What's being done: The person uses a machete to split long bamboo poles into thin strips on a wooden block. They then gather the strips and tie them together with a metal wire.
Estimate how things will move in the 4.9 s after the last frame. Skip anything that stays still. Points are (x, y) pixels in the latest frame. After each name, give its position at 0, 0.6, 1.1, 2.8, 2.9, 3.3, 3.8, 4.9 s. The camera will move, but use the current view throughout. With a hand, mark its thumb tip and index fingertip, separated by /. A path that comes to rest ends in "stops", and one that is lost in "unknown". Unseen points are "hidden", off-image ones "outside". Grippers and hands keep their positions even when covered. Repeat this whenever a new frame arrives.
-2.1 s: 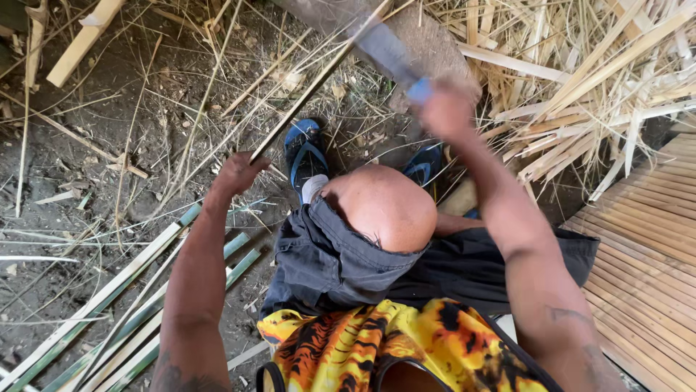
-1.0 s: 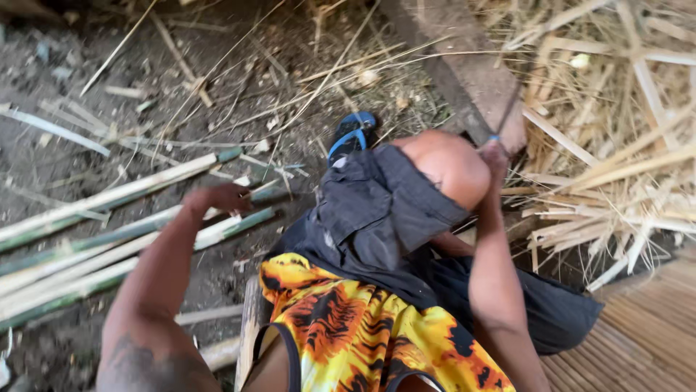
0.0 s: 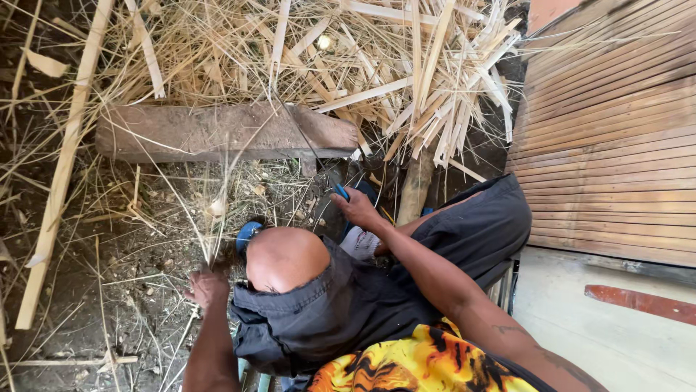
machete with blue handle: (315, 156) (320, 160) (324, 158) (315, 153) (335, 158) (320, 149) (316, 143) (302, 184)
bunch of thin bamboo shavings: (212, 223) (146, 209) (155, 127) hidden hidden hidden hidden hidden
left hand: (222, 266)/(201, 265) (138, 227)/(159, 244) outside unknown
right hand: (332, 196)/(340, 203) (335, 199)/(342, 207) (338, 201)/(347, 205) (330, 189)/(336, 188) (340, 181)/(344, 180) (337, 187)/(342, 189) (333, 187)/(337, 187) (323, 233)/(325, 220)

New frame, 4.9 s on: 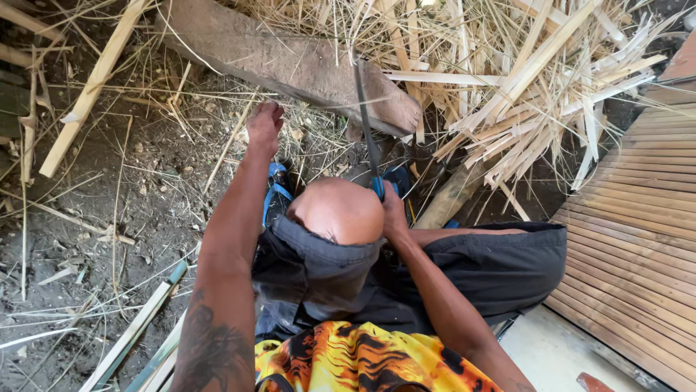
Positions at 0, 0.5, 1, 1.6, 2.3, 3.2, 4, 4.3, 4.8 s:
machete with blue handle: (368, 136) (329, 68) (403, 103) (411, 118) (396, 108) (313, 85) (315, 87) (311, 84) (319, 79)
long green-backed bamboo slat: (100, 74) (100, 74) (100, 74) (100, 74) (100, 74) (100, 74) (142, 35) outside outside
thin bamboo slivers: hidden (266, 110) (193, 88) (570, 47) hidden hidden hidden hidden hidden
left hand: (271, 104)/(270, 99) (273, 107)/(280, 108) (212, 84)/(220, 83) (552, 46)/outside (244, 136)/(244, 134) (209, 165)/(204, 161) (135, 126)/(116, 104) (89, 105)/(53, 82) unknown
right hand: (369, 193)/(375, 181) (343, 101)/(347, 94) (403, 156)/(404, 155) (408, 163)/(409, 156) (394, 162)/(399, 153) (336, 139)/(333, 130) (321, 143)/(322, 143) (321, 134)/(324, 136) (332, 133)/(336, 137)

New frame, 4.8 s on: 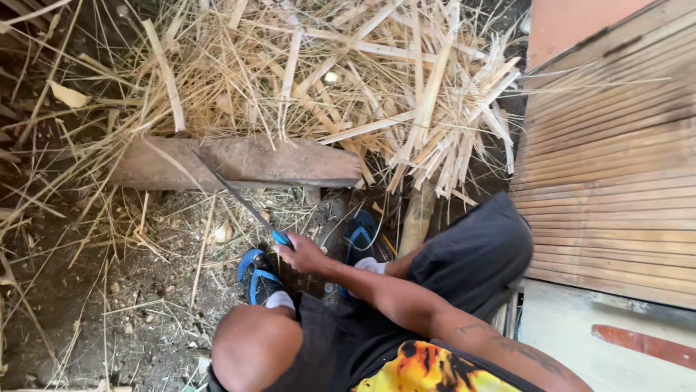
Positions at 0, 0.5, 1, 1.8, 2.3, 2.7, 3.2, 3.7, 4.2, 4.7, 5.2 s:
machete with blue handle: (246, 204) (307, 187) (317, 188) (304, 204) (257, 232) (260, 275) (252, 181) (253, 190) (226, 230) (251, 187) (251, 216)
long green-backed bamboo slat: (93, 188) (225, 161) (247, 150) (238, 247) (230, 264) (235, 253) (238, 247) (242, 264) (220, 301) (216, 332) (211, 296)
right hand: (277, 248)/(283, 248) (330, 231)/(333, 225) (337, 232)/(338, 227) (331, 249)/(340, 243) (291, 262)/(301, 242) (293, 267)/(305, 249) (293, 212)/(304, 199) (296, 207)/(308, 196) (275, 238)/(283, 223) (294, 219)/(306, 205) (284, 235)/(295, 216)

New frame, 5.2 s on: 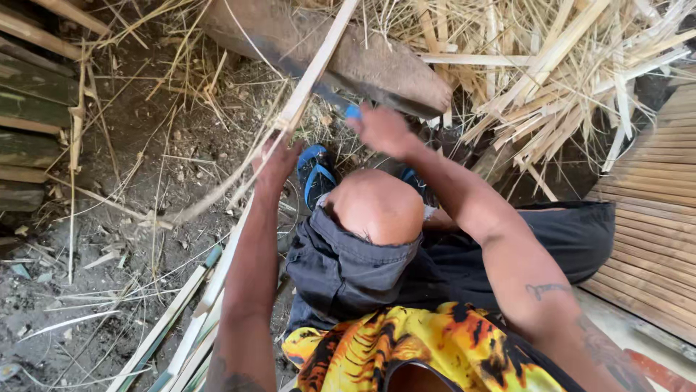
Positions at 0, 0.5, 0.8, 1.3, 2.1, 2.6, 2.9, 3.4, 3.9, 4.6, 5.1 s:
machete with blue handle: (324, 93) (312, 117) (326, 82) (334, 88) (353, 72) (344, 54) (275, 153) (364, 47) (336, 111) (391, 50) (343, 117)
long green-backed bamboo slat: (277, 136) (264, 168) (264, 165) (269, 163) (304, 119) (290, 134) (284, 158) (301, 117) (299, 141) (316, 136) (307, 152)
left hand: (296, 149)/(281, 147) (266, 200)/(249, 203) (253, 215)/(245, 217) (240, 259)/(231, 266) (316, 131)/(293, 126) (297, 154)/(277, 151) (279, 179)/(262, 181) (244, 239)/(225, 239) (246, 244)/(229, 247) (319, 161)/(293, 128) (310, 164)/(293, 157)
right hand: (349, 122)/(364, 110) (346, 136)/(357, 129) (366, 124)/(372, 124) (370, 133)/(379, 123) (380, 119)/(391, 102) (367, 89)/(381, 78) (355, 127)/(367, 116) (386, 94)/(389, 106) (377, 120)/(387, 116) (415, 90)/(429, 84) (384, 124)/(401, 115)

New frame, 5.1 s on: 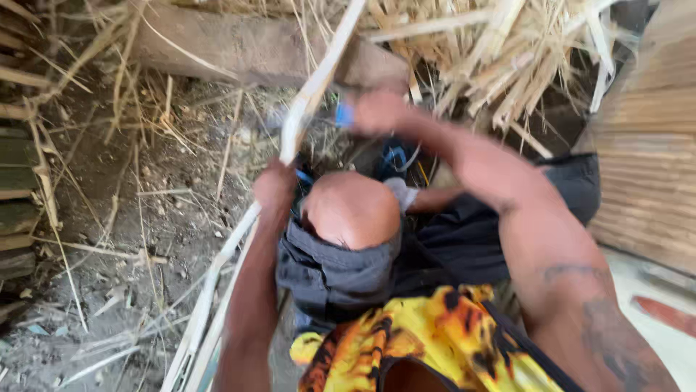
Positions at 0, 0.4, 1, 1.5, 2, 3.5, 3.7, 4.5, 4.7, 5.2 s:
machete with blue handle: (310, 115) (337, 23) (289, 147) (355, 80) (338, 94) (313, 98) (326, 74) (394, 90) (389, 64) (418, 92)
long green-backed bamboo slat: (285, 158) (264, 176) (264, 180) (221, 161) (204, 171) (264, 111) (263, 120) (270, 74) stops
pale inner bamboo strip: hidden hidden hidden (244, 109) hidden (235, 73) (250, 41) (331, 108) (311, 67) (321, 66)
left hand: (290, 169)/(272, 165) (246, 240)/(229, 238) (245, 265)/(229, 268) (216, 231)/(210, 222) (206, 212)/(204, 210) (228, 200)/(220, 193) (232, 227)/(232, 229) (302, 154)/(299, 136) (290, 120)/(287, 99) (292, 119)/(279, 103)
right hand: (353, 113)/(370, 101) (374, 58)/(384, 35) (367, 104)/(372, 92) (384, 118)/(373, 131) (378, 126)/(366, 140) (371, 137)/(355, 117) (385, 126)/(368, 103) (397, 120)/(408, 102) (392, 120)/(399, 111) (401, 143)/(399, 145)

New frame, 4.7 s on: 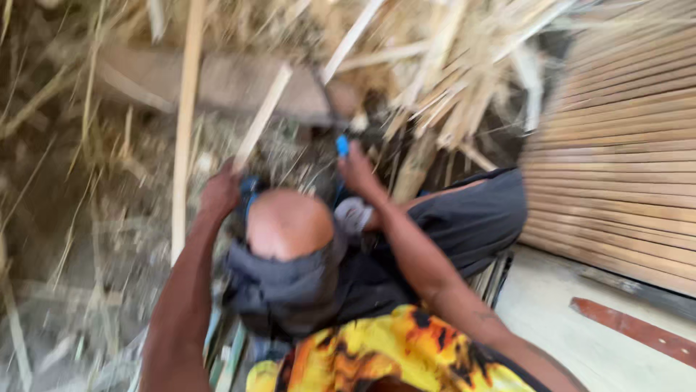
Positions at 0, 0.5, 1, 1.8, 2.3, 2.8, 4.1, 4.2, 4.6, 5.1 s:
machete with blue handle: (332, 111) (362, 133) (349, 101) (318, 134) (443, 75) (380, 76) (362, 17) (326, 46) (312, 51) (260, 119)
long green-backed bamboo slat: (184, 131) (184, 131) (184, 131) (184, 131) (184, 131) (163, 229) (169, 217) (159, 217) (142, 217) (133, 223)
pale inner bamboo strip: (259, 122) (269, 120) (303, 113) hidden hidden hidden hidden hidden hidden hidden
left hand: (244, 171)/(240, 152) (246, 170)/(233, 156) (276, 173)/(271, 159) unknown
right hand: (342, 160)/(348, 150) (353, 179)/(353, 181) (347, 159)/(356, 145) (321, 153)/(324, 130) (415, 112)/(427, 95) (370, 124)/(376, 111) (351, 35)/(361, 46) (333, 73)/(345, 74) (314, 83)/(332, 91) (304, 131)/(314, 114)

